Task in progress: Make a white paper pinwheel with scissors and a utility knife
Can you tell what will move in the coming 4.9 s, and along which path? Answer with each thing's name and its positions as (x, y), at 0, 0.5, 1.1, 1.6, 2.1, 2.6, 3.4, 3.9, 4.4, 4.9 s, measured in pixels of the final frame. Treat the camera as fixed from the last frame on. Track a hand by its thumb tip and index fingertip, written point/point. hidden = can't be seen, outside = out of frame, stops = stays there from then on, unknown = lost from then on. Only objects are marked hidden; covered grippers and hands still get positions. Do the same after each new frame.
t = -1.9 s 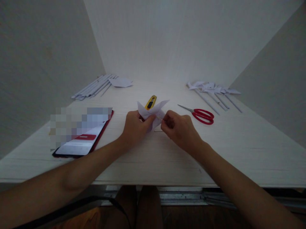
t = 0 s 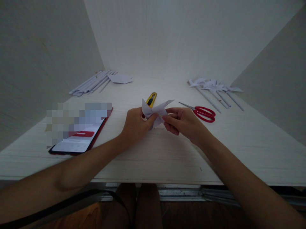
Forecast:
white paper pinwheel: (158, 112) (157, 112) (157, 112) (158, 113) (159, 114) (160, 114) (161, 114) (161, 114) (165, 113) (162, 145)
left hand: (156, 115)/(155, 117) (156, 114)/(155, 116) (154, 115)/(154, 118) (153, 117)/(152, 121) (154, 117)/(152, 121) (155, 118)/(154, 122) (155, 117)/(156, 122) (156, 118)/(158, 121) (156, 117)/(163, 115) (142, 150)/(163, 147)
right hand: (161, 117)/(159, 119) (160, 117)/(159, 120) (158, 118)/(156, 120) (158, 119)/(157, 123) (159, 119)/(158, 123) (160, 120)/(159, 123) (160, 119)/(158, 121) (160, 119)/(157, 120) (172, 121)/(179, 113) (194, 122)/(192, 123)

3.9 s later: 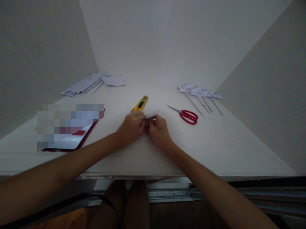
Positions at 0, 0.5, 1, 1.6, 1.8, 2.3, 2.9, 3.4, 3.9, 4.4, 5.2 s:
white paper pinwheel: (150, 116) (151, 115) (146, 142) (140, 145) (139, 145) stops
thin wooden toothpick: hidden hidden (168, 124) (143, 137) (141, 139) (141, 139) (140, 139) (140, 138) hidden hidden hidden
left hand: (144, 119)/(146, 122) (142, 118)/(149, 117) (129, 146)/(147, 144) (133, 148)/(129, 156) (133, 144)/(129, 155) (134, 143)/(131, 151) (135, 143)/(132, 150) (134, 143)/(134, 149) (136, 140)/(132, 149) (135, 141)/(133, 150) (137, 138)/(131, 149)
right hand: (148, 121)/(146, 121) (156, 122)/(163, 115) (172, 123)/(170, 123) (145, 132)/(143, 135) (144, 135)/(142, 137) (144, 136)/(143, 137) (144, 135)/(143, 137) stops

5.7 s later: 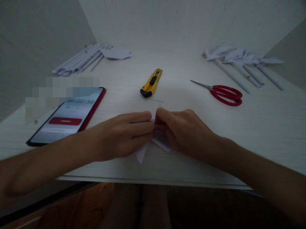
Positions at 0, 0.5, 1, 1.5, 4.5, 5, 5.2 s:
white paper pinwheel: (154, 137) (154, 136) (154, 136) (154, 136) (157, 120) (165, 104) (161, 109)
left hand: (155, 132)/(146, 143) (154, 132)/(148, 140) (154, 129)/(150, 140) (153, 128)/(150, 140) (125, 135)/(157, 128) (138, 93)/(139, 99) (157, 107)/(160, 114)
right hand: (161, 124)/(156, 125) (161, 124)/(156, 124) (161, 123)/(157, 124) (161, 125)/(156, 127) (157, 122)/(152, 120) (168, 105)/(166, 104) (164, 110)/(162, 107)

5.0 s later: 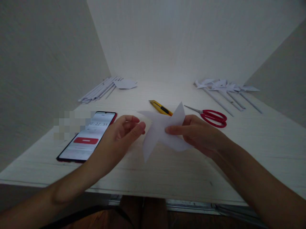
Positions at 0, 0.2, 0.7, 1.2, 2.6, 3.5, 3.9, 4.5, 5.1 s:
white paper pinwheel: (163, 130) (160, 134) (159, 135) (155, 134) (152, 134) (153, 137) stops
yellow utility knife: (162, 109) (162, 109) (162, 109) (162, 109) (171, 142) (172, 144) stops
left hand: (144, 124)/(144, 126) (157, 134)/(159, 137) (159, 137)/(160, 142) (153, 135)/(152, 142) (151, 134)/(144, 145) (151, 136)/(144, 141) stops
right hand: (164, 131)/(163, 130) (162, 135)/(160, 132) (160, 137)/(158, 135) (169, 112)/(167, 117) (173, 149)/(174, 151) (174, 149)/(176, 152) (176, 149)/(177, 153) (176, 148)/(177, 152) (176, 148)/(174, 152)

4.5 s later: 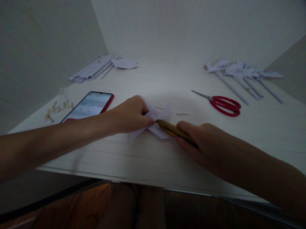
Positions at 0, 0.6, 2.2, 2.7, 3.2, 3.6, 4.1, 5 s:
white paper pinwheel: (154, 123) (154, 123) (156, 111) (155, 102) (157, 104) stops
yellow utility knife: (175, 132) (173, 131) (162, 87) (167, 90) stops
thin wooden toothpick: (183, 114) (183, 114) hidden hidden hidden (163, 107) (163, 108) (160, 109)
left hand: (150, 121)/(141, 126) (150, 122)/(142, 127) (151, 113)/(146, 125) (152, 104)/(149, 115) (154, 105)/(151, 118) (155, 106)/(152, 119) (155, 107)/(150, 121) (155, 110)/(150, 121)
right hand: (180, 135)/(180, 140) (180, 136)/(176, 140) (159, 89)/(162, 90) (187, 119)/(183, 117) (199, 92)/(202, 92) (169, 114)/(171, 116) (168, 114)/(170, 119) (163, 110)/(171, 112)

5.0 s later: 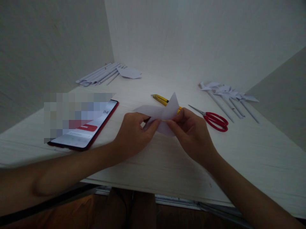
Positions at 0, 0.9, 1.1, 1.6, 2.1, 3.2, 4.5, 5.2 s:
white paper pinwheel: (163, 116) (160, 117) (161, 117) (159, 115) (158, 115) (163, 116) (159, 116) (157, 114)
left hand: (160, 121)/(154, 130) (158, 122)/(153, 131) (157, 122)/(154, 131) (156, 121)/(152, 132) (156, 121)/(150, 134) (160, 120)/(153, 132) (157, 122)/(151, 135) (156, 120)/(147, 134)
right hand: (168, 122)/(175, 125) (166, 124)/(168, 127) (166, 124)/(167, 128) (165, 123)/(162, 130) (164, 124)/(160, 133) (169, 124)/(174, 127) (164, 126)/(161, 136) (163, 125)/(159, 136)

